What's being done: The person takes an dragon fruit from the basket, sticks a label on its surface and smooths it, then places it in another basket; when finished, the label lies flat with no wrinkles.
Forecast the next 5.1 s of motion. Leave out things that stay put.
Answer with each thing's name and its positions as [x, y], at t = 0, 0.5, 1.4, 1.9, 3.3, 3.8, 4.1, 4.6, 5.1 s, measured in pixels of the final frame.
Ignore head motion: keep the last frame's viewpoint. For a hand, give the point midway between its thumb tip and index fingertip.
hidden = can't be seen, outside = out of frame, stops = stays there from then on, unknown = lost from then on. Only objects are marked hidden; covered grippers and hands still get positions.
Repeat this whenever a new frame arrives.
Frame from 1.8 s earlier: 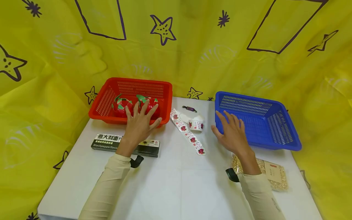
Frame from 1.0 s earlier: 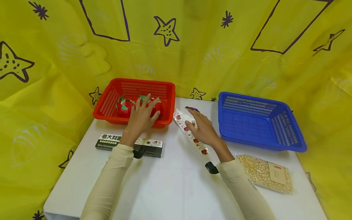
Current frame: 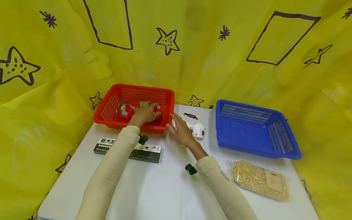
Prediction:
red dragon fruit: [151, 114] [152, 114] [155, 112] [155, 108] [177, 155] [179, 153] [179, 151] [178, 148] [178, 146]
white strip of labels: [195, 130] [195, 130] [195, 130] [195, 130] [195, 130] [195, 130] [195, 130] [195, 130] [185, 130]
left hand: [161, 109] [162, 109] [164, 109] [164, 102] [187, 153] [186, 150] [186, 148] [184, 146] [181, 145]
right hand: [171, 119] [171, 120] [170, 119] [170, 117] [176, 115] [188, 130] [194, 140] [199, 148] [200, 148]

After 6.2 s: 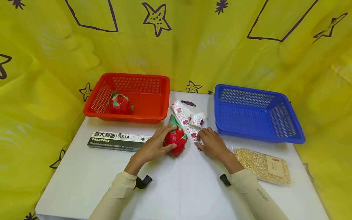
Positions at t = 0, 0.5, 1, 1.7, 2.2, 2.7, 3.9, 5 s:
white dragon fruit sticker: hidden hidden hidden [197, 125] [175, 145] [174, 144] stops
left hand: [178, 137] [179, 137] [179, 136] [176, 135] [172, 131] [174, 134] [176, 131] [175, 134]
right hand: [200, 141] [199, 141] [199, 139] [200, 130] [180, 139] [175, 136] [178, 130] [178, 136]

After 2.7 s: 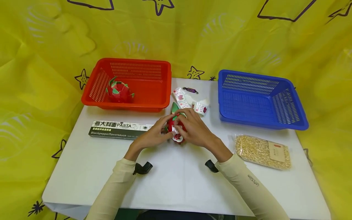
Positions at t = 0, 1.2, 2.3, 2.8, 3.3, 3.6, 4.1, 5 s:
right hand: [179, 126] [181, 120] [181, 126] [181, 128] [182, 125] [182, 123] [181, 121] [180, 119]

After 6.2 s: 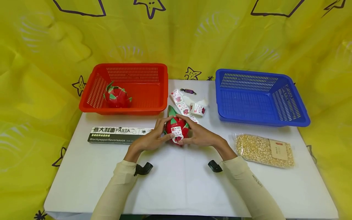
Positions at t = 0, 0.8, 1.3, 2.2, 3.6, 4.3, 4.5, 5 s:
red dragon fruit: [177, 128] [177, 128] [177, 129] [174, 128] [234, 97] [241, 94] [237, 96] [234, 100]
white dragon fruit sticker: [177, 134] [177, 135] [178, 136] [176, 133] [243, 104] [248, 100] [245, 103] [242, 107]
left hand: [176, 125] [177, 125] [175, 123] [168, 120] [212, 112] [228, 116] stops
right hand: [180, 129] [181, 125] [179, 123] [171, 128] [231, 95] [237, 93] [234, 96] [232, 100]

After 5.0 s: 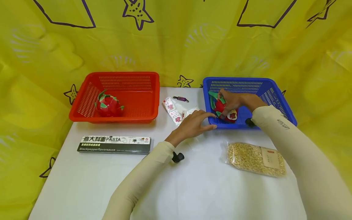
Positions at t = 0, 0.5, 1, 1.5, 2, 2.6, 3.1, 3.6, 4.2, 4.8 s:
red dragon fruit: [109, 106] [109, 106] [109, 106] [109, 106] [109, 106] [109, 106] [109, 106] [111, 106] [110, 106] [117, 100]
left hand: [219, 122] [200, 119] [187, 114] [158, 96] [145, 97] [135, 96] [120, 92] [115, 96] [115, 96] [120, 85]
right hand: [223, 107] [222, 106] [224, 99] [202, 94] [178, 102] [163, 108] [155, 107] stops

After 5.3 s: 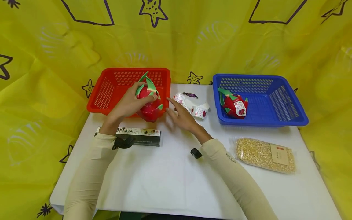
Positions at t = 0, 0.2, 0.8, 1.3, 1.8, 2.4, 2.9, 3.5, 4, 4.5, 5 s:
red dragon fruit: [150, 103] [157, 113] [175, 143] [178, 138] [180, 133] [181, 124] stops
white dragon fruit sticker: [194, 125] [194, 125] [194, 125] [194, 125] [195, 123] [194, 119] [200, 118] [187, 130] [186, 129] stops
left hand: [153, 90] [162, 101] [183, 131] [184, 127] [183, 129] [184, 121] [183, 121] [183, 119] [186, 123] stops
right hand: [169, 103] [170, 103] [183, 99] [194, 118] [195, 121] [195, 123] [200, 121] [192, 125] [188, 125] stops

